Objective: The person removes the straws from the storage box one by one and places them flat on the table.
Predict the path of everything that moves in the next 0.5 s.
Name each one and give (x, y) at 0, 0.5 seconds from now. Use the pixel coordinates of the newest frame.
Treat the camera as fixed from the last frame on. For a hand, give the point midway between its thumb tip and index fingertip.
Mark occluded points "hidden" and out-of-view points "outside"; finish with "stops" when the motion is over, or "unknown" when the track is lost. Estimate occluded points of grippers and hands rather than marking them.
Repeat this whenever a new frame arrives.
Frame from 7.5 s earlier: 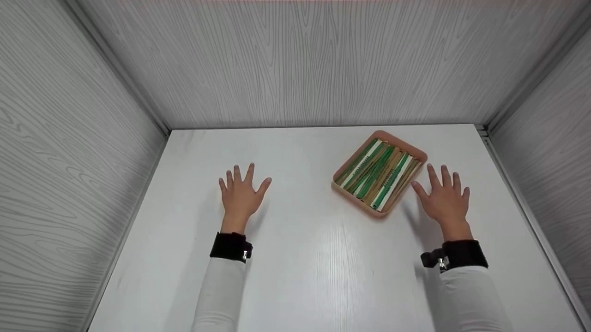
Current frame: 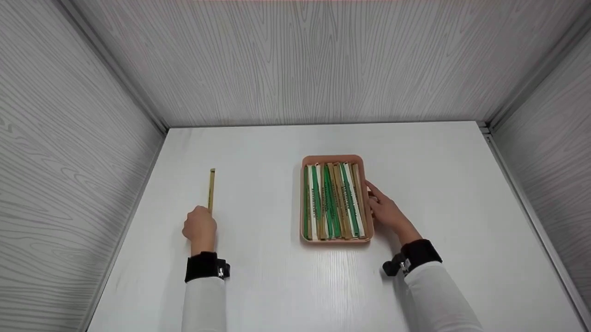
left hand: (203, 214) (212, 204)

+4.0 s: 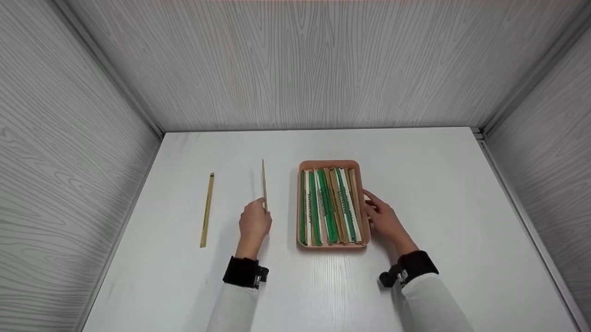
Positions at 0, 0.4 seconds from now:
brown paper-wrapped straw: (265, 194) (233, 202)
left hand: (262, 201) (233, 208)

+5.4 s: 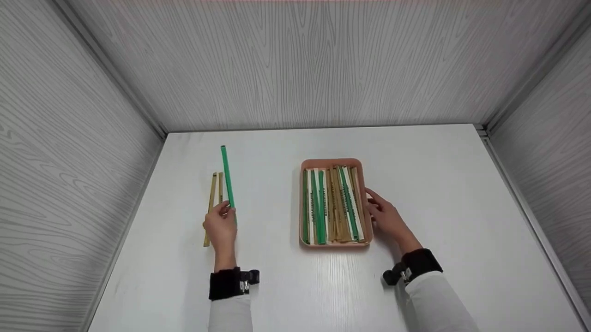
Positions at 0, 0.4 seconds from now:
green paper-wrapped straw: (229, 187) (212, 205)
left hand: (227, 201) (206, 215)

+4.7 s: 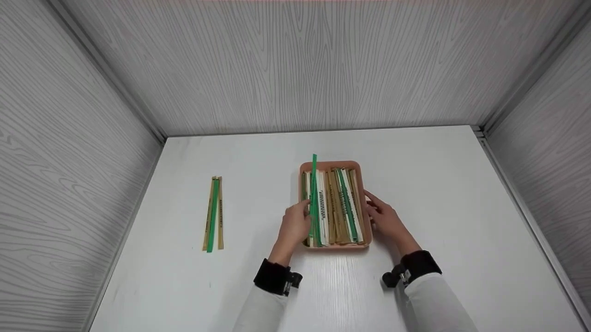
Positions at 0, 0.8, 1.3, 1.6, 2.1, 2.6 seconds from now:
green paper-wrapped straw: (314, 196) (238, 195) (197, 205) (195, 214) (201, 214) (205, 215)
left hand: (306, 202) (233, 204) (193, 215) (187, 223) (192, 225) (196, 224)

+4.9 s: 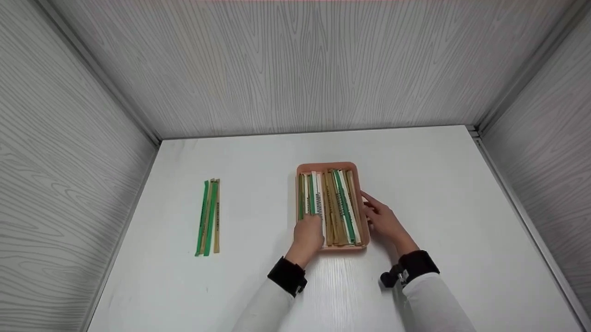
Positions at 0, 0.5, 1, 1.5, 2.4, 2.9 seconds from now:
green paper-wrapped straw: (312, 210) (314, 210) (314, 208) (304, 193) (214, 202) (199, 218)
left hand: (313, 225) (313, 223) (311, 222) (299, 203) (212, 212) (194, 226)

